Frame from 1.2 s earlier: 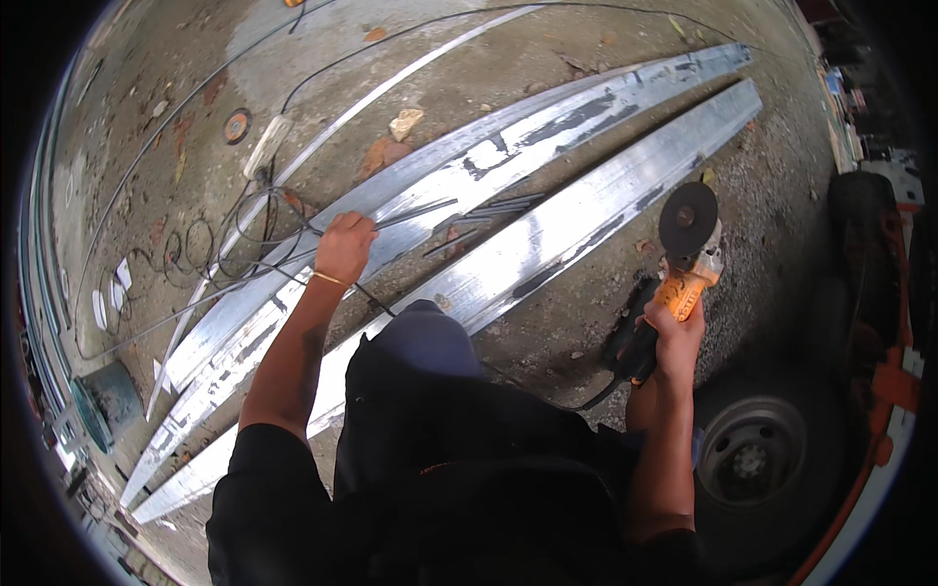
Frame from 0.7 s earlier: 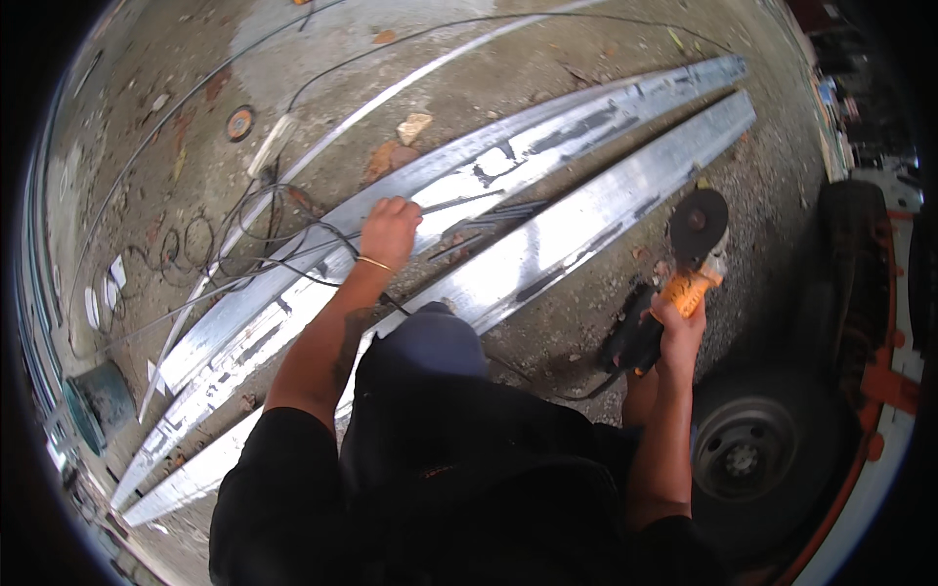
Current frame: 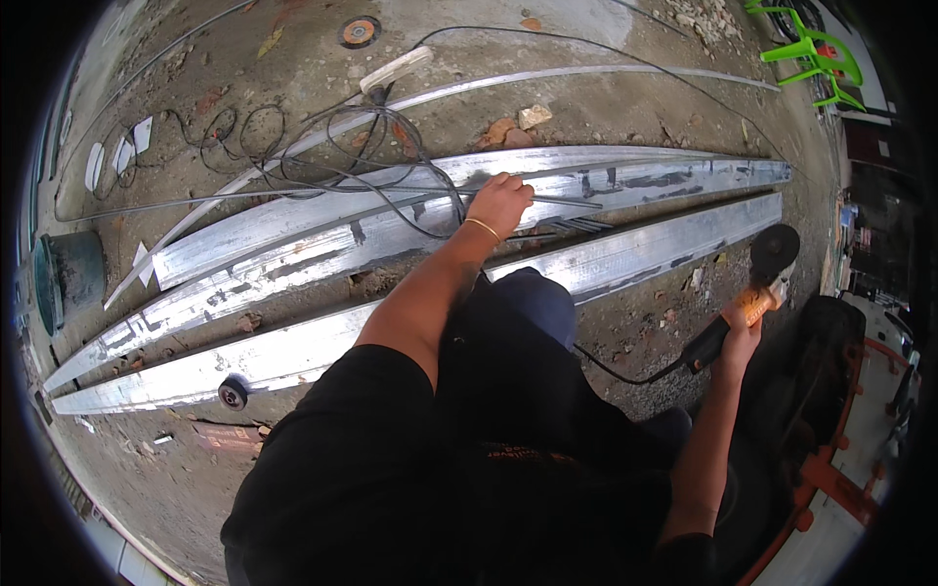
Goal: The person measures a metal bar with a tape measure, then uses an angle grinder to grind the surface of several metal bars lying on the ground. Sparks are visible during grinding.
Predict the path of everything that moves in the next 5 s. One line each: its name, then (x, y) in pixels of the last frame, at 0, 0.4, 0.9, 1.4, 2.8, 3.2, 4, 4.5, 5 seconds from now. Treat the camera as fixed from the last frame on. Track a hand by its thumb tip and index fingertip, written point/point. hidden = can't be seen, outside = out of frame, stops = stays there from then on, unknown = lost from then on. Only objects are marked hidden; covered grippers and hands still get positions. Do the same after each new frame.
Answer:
orange and black angle grinder: (749, 306) (726, 279) (683, 187) (482, 223) (397, 283) (387, 272) (386, 288) (375, 304) (351, 367)
long thin metal rod: (330, 190) (360, 180) (353, 169) stops
left hand: (526, 206)/(523, 202) (509, 199)/(506, 191) (635, 240)/(613, 210) (504, 318)/(475, 273) (435, 325)/(427, 308) (433, 287)/(421, 276) (424, 291)/(420, 284) (413, 320)/(398, 308) (417, 410)/(378, 386)
right hand: (733, 305)/(740, 297) (711, 277)/(716, 269) (668, 186)/(673, 178) (470, 270)/(473, 216) (470, 388)/(452, 310) (463, 365)/(458, 307) (455, 361)/(445, 306) (467, 391)/(447, 328) (589, 231)/(591, 214)

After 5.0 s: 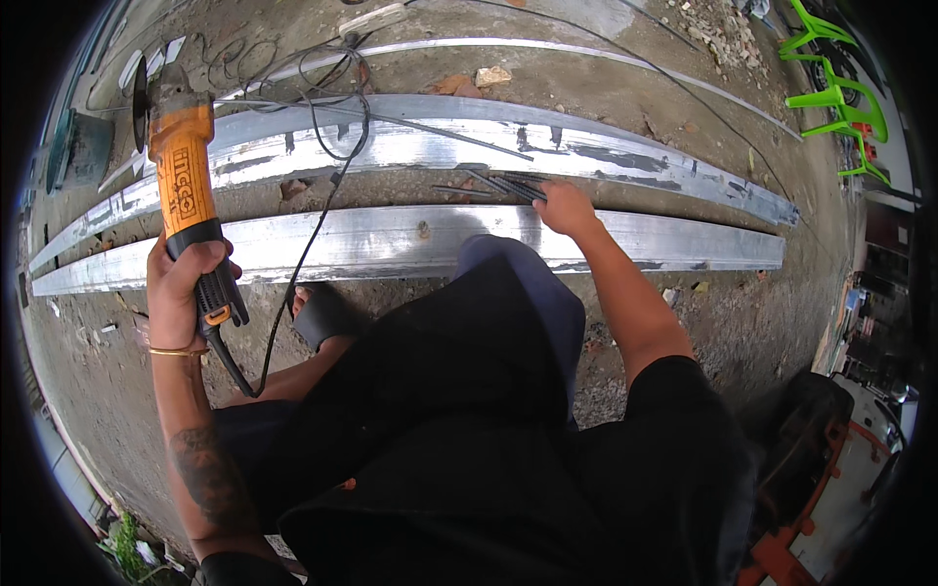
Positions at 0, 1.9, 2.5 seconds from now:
left hand: (215, 245)/(211, 229) (207, 263)/(208, 246) (214, 263)/(214, 240)

